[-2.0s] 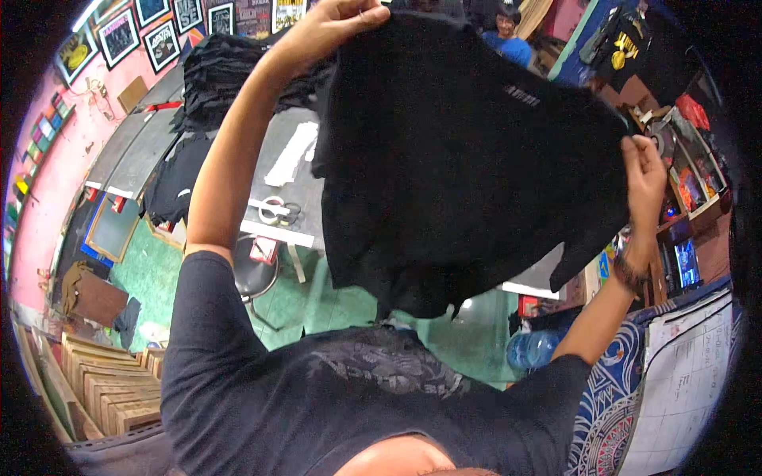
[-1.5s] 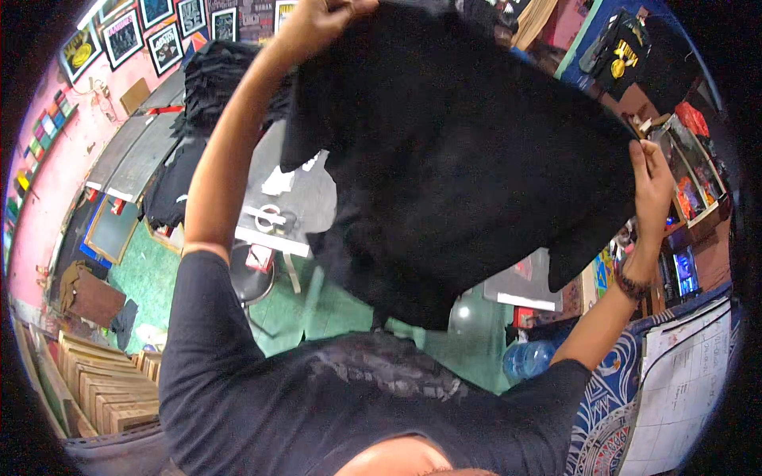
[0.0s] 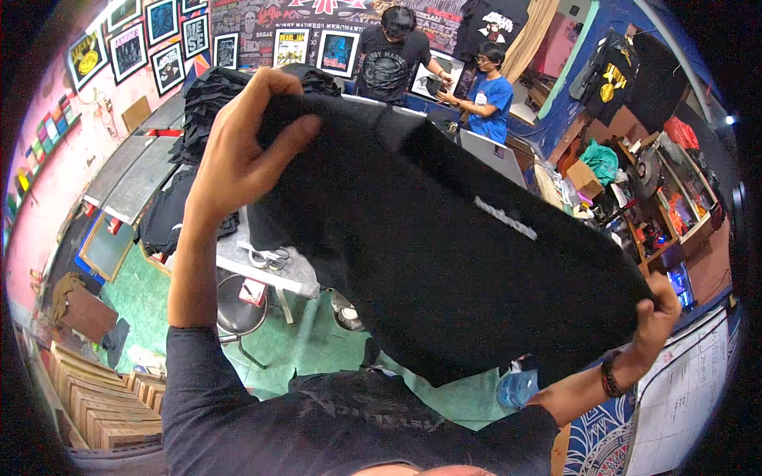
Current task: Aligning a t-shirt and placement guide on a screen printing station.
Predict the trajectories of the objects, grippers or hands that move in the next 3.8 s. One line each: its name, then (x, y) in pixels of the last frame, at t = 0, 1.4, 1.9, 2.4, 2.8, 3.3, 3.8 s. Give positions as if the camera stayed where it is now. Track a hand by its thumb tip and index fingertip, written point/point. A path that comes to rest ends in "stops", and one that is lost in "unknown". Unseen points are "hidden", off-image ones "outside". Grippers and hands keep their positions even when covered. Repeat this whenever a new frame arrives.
black t-shirt: (450, 250) (430, 263) (405, 271) (399, 266) (411, 260) (396, 272) (391, 282)
left hand: (311, 122)/(291, 92) (328, 172)/(314, 179) (366, 198)/(358, 199) (365, 197)/(359, 196) (360, 246)/(356, 236) (328, 322)/(315, 311) (337, 353)/(333, 361)
right hand: (639, 307)/(643, 295) (584, 252)/(586, 256) (468, 221)/(470, 226) (456, 220)/(461, 223) (476, 257)/(477, 260) (431, 344)/(443, 335) (426, 360)/(428, 365)

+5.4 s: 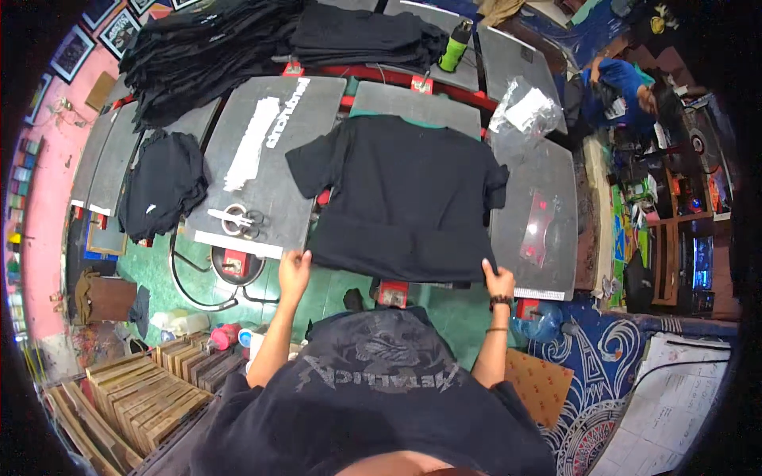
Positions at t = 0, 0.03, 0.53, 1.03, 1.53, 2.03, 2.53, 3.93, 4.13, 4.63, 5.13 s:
left hand: (313, 252)/(306, 255) (310, 253)/(303, 256) (320, 260)/(308, 257) (313, 273)/(302, 265) (317, 266)/(309, 254) (314, 250)/(310, 240) (388, 171)/(380, 148) (391, 126)/(386, 124) (392, 126)/(389, 123) (401, 145)/(395, 126) unknown
right hand: (481, 264)/(491, 274) (480, 269)/(492, 278) (472, 273)/(484, 272) (474, 281)/(483, 279) (477, 286)/(489, 276) (490, 264)/(500, 256) (435, 172)/(454, 158) (450, 140)/(451, 135) (449, 139)/(452, 135) (434, 148)/(450, 136) (432, 144)/(450, 132)

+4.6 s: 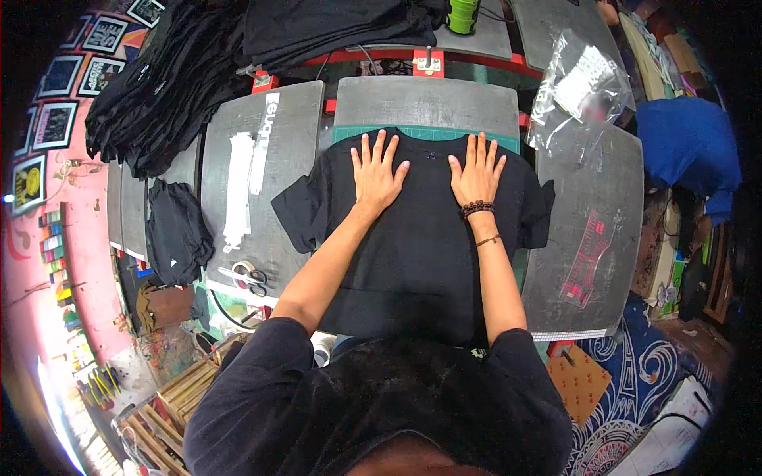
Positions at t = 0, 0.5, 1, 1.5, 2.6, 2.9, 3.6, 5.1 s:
right hand: (454, 157)/(475, 136) (450, 152)/(474, 129) (451, 160)/(478, 139) (434, 140)/(436, 136) (413, 158)/(415, 150) (420, 166)/(425, 147) (452, 163)/(479, 141) (436, 174)/(457, 146)

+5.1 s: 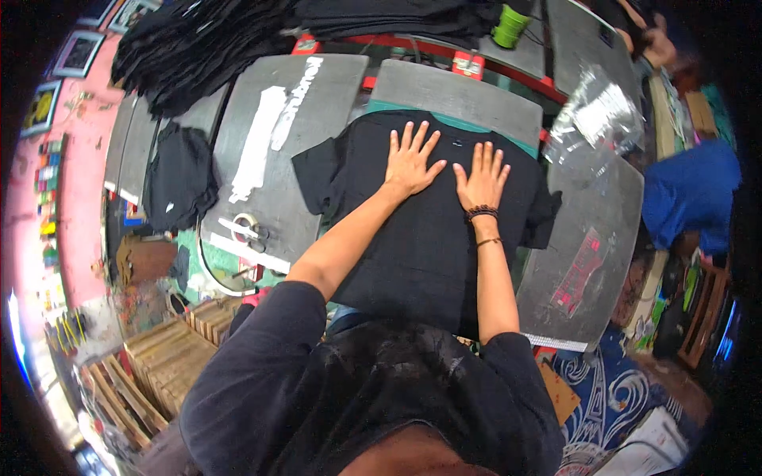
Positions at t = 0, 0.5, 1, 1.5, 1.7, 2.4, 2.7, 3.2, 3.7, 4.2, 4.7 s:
white lettering transfer strip: (258, 143) (258, 143) (258, 143) (266, 138) (266, 137) (268, 137) (265, 136) (247, 140) (445, 225) (496, 268) (485, 253)
left hand: (443, 162)/(435, 130) (423, 184)/(412, 154) (259, 181)/(245, 172) (260, 179)/(252, 175) (264, 181)/(255, 173) (255, 173)/(251, 173) (250, 169)/(248, 168) (225, 158)/(226, 155) (414, 230)/(422, 219) (460, 232)/(485, 235) (453, 219)/(461, 212)
right hand: (458, 165)/(482, 144) (461, 179)/(487, 159) (467, 195)/(481, 176) (472, 251)/(480, 240) (466, 260)/(475, 249) (435, 260)/(442, 249) (433, 262)/(440, 251) (457, 275)/(451, 266) (445, 301)/(453, 252) (479, 297)/(483, 287) (503, 323)/(509, 306)

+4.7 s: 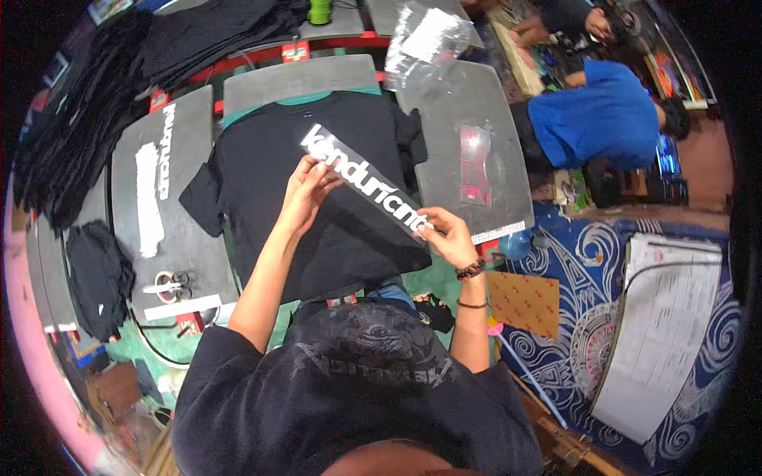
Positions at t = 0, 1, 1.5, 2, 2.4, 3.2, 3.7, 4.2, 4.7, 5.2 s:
white lettering transfer strip: (367, 182) (318, 146) (321, 194) stops
clear placement guide with pink markings: (475, 165) (475, 165) (475, 165) (475, 159) (414, 108) (298, 133) (303, 133) (299, 131) (306, 132) (306, 132)
left hand: (320, 165)/(326, 159) (266, 159)/(259, 159) (265, 214)/(251, 209) (259, 212)/(252, 206) (249, 229)/(243, 223) (255, 229)/(251, 224) (265, 196)/(263, 191) (274, 161)/(259, 144) (277, 149)/(253, 126) (283, 159)/(251, 131)
right hand: (421, 230)/(417, 215) (368, 139)/(373, 136) (437, 163)/(453, 161) (460, 165)/(477, 172) (415, 127)/(432, 109) (321, 147)/(311, 119) (316, 148)/(308, 121) (314, 149)/(317, 103) unknown

